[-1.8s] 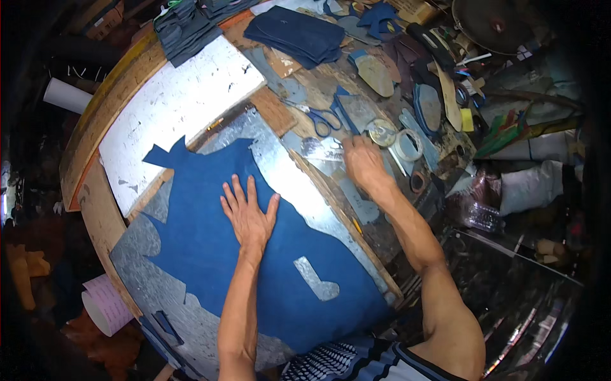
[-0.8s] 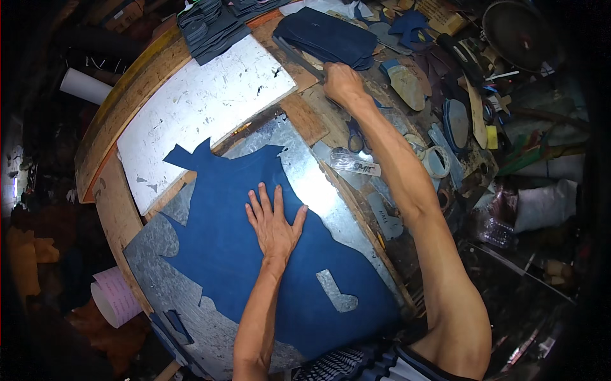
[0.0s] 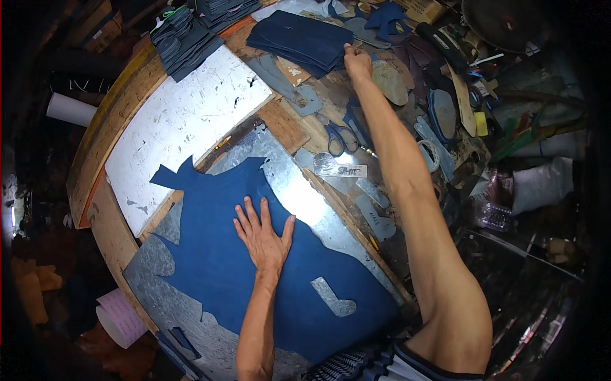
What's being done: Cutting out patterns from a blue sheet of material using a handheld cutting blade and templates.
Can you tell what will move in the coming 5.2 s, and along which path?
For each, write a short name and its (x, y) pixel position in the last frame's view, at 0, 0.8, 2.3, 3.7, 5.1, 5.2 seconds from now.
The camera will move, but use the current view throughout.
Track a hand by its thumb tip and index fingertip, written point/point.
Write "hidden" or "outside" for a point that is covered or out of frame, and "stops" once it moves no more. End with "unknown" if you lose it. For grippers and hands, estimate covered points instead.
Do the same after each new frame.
stack of dark blue cut pieces: (300, 41) (297, 40) (208, 102) (213, 101) stops
long curved labelled template: hidden hidden (327, 24) (321, 29) (317, 47) (326, 46)
right hand: (342, 45)/(349, 54) (323, 29)/(322, 36) (237, 87)/(249, 89) (332, 41)/(343, 37) (309, 34)/(315, 32) (313, 24)/(317, 26)

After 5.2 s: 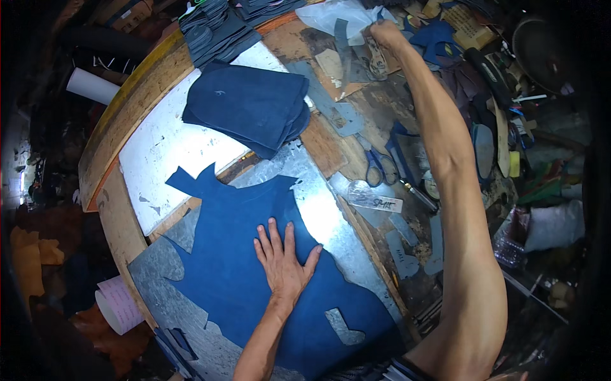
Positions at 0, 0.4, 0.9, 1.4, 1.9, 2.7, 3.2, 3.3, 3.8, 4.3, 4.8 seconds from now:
long curved labelled template: (376, 57) (399, 39) (370, 62) (401, 85) (304, 338) (248, 362) outside stops
short tan printed template: hidden hidden hidden hidden (336, 315) (305, 341) (289, 352) stops
short grey round-ended template: (363, 66) (363, 63) (363, 58) (374, 52) (295, 269) (252, 337) (257, 350) (252, 354) (262, 352) (272, 343) hidden
grey template with handwriting: (401, 254) (401, 254) (401, 254) (401, 254) (401, 254) (401, 254) (401, 254) (401, 254) (404, 243) (270, 373) (249, 377)
right hand: (364, 31)/(367, 32) (389, 36)/(398, 40) (370, 83)/(382, 66) (395, 63)/(398, 69) (319, 302)/(320, 298) (261, 347)/(265, 335) (394, 281)/(398, 272) (405, 254)/(416, 242) (417, 236)/(421, 226) (308, 360)/(301, 350) (278, 370)/(276, 357)

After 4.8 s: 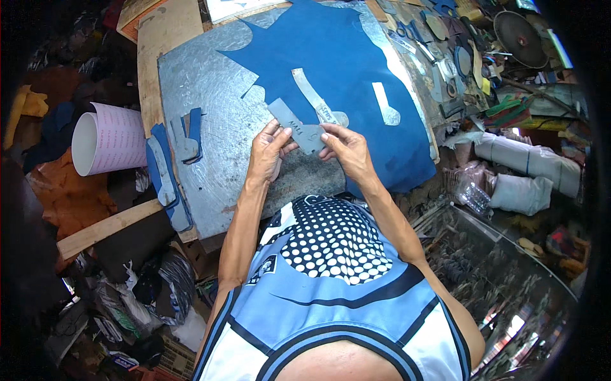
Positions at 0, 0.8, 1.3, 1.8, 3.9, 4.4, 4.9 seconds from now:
short grey round-ended template: hidden hidden (303, 133) (309, 136) (285, 132) (302, 129) (315, 147)
grey template with handwriting: (298, 128) (299, 133) (301, 137) (306, 136) (282, 131) (301, 127) (313, 126)
left hand: (288, 128)/(291, 116) (282, 122)/(279, 102) (301, 120)/(289, 104) (300, 120)/(292, 104) (273, 121)/(266, 113) (263, 133)/(254, 123) (295, 118)/(291, 113)
right hand: (325, 136)/(319, 128) (326, 141)/(322, 143) (318, 149)/(310, 142) (319, 151)/(314, 151) unknown

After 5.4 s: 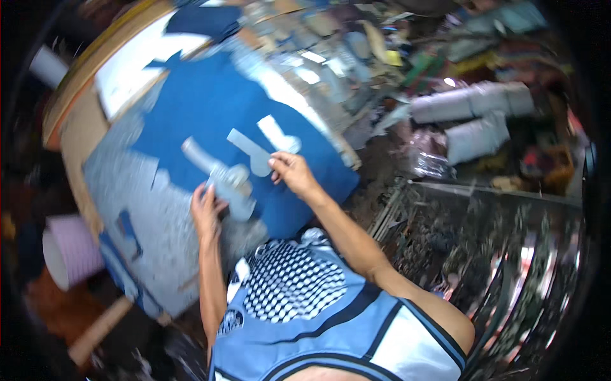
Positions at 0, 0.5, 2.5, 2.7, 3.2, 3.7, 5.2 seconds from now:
long curved labelled template: (207, 163) (207, 163) (207, 163) (207, 163) (207, 163) (207, 163) (214, 177)
short grey round-ended template: (251, 152) (339, 88) hidden hidden hidden hidden hidden
grey template with handwriting: (232, 196) (229, 211) (222, 219) (216, 219) (215, 218) (213, 214) (326, 83)
short shiny metal template: (278, 135) (278, 135) (207, 199) (204, 201) hidden hidden (307, 82)
left hand: (211, 187)/(208, 183) (207, 199)/(204, 198) (185, 218)/(205, 210) (173, 226)/(198, 212) (174, 225)/(188, 211) (179, 219)/(187, 209) (239, 205)/(229, 194)
right hand: (271, 161)/(267, 160) (364, 95)/(360, 93) (232, 240)/(227, 227) (231, 239)/(225, 226) (229, 239)/(222, 225) (230, 236)/(228, 220) (337, 80)/(335, 82)

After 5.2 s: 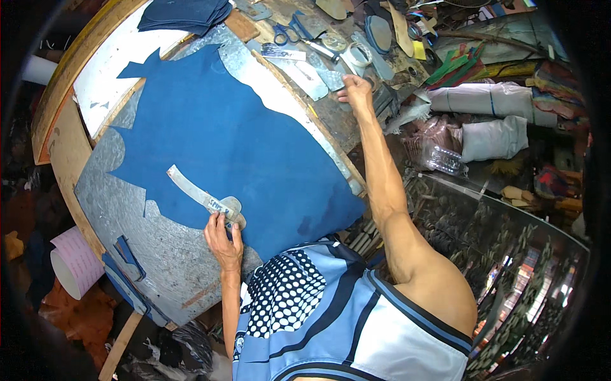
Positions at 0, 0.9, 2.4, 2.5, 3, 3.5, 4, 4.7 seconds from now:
long curved labelled template: (204, 198) (211, 184) (160, 241) (155, 242) (168, 245) (158, 236) (128, 225) (182, 187)
short tan printed template: (229, 220) (229, 220) (235, 231) (232, 229) (251, 245) (258, 167) (202, 257) (198, 260)
left hand: (232, 224)/(222, 213) (218, 212)/(204, 198) (175, 261)/(175, 253) (172, 261)/(172, 252) (181, 265)/(175, 258) (169, 260)/(167, 250) (136, 258)/(135, 247) (189, 233)/(193, 212)
right hand: (343, 76)/(341, 77) (250, 211)/(246, 194) (229, 258)/(215, 247) (226, 261)/(210, 253) (245, 223)/(234, 204) (285, 171)/(284, 158) (219, 249)/(212, 242) (205, 223)/(199, 207)

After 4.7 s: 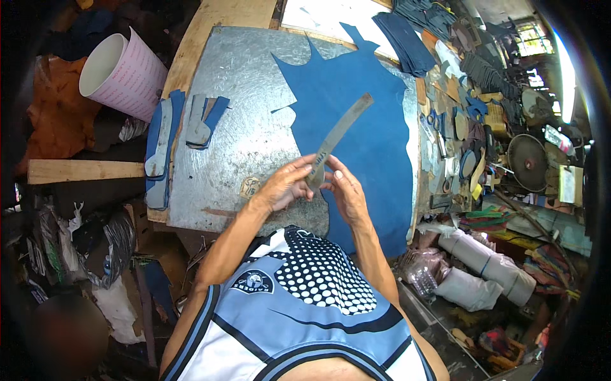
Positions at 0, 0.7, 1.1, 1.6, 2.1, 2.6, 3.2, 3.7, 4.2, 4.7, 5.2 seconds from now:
long curved labelled template: (338, 134) (304, 98) (304, 98) (304, 98) (304, 98) (304, 98) (304, 98) (310, 142) (328, 144) (315, 151) (309, 155)
left hand: (309, 165)/(318, 156) (306, 171)/(303, 166) (310, 182)/(307, 170) (313, 175)/(309, 166) (284, 128)/(275, 119) (296, 136)/(295, 140) (295, 175)/(296, 168) (288, 167)/(288, 159) (298, 175)/(296, 158) (294, 190)/(286, 169) (308, 158)/(290, 121)
right hand: (336, 172)/(327, 158) (329, 131)/(338, 123) (398, 190)/(410, 186) (409, 210)/(418, 206) (399, 238)/(404, 239) (387, 252)/(385, 249) (398, 277)/(399, 278) (313, 181)/(328, 161) (341, 172)/(341, 166) (331, 178)/(329, 171) (325, 182)/(325, 170)

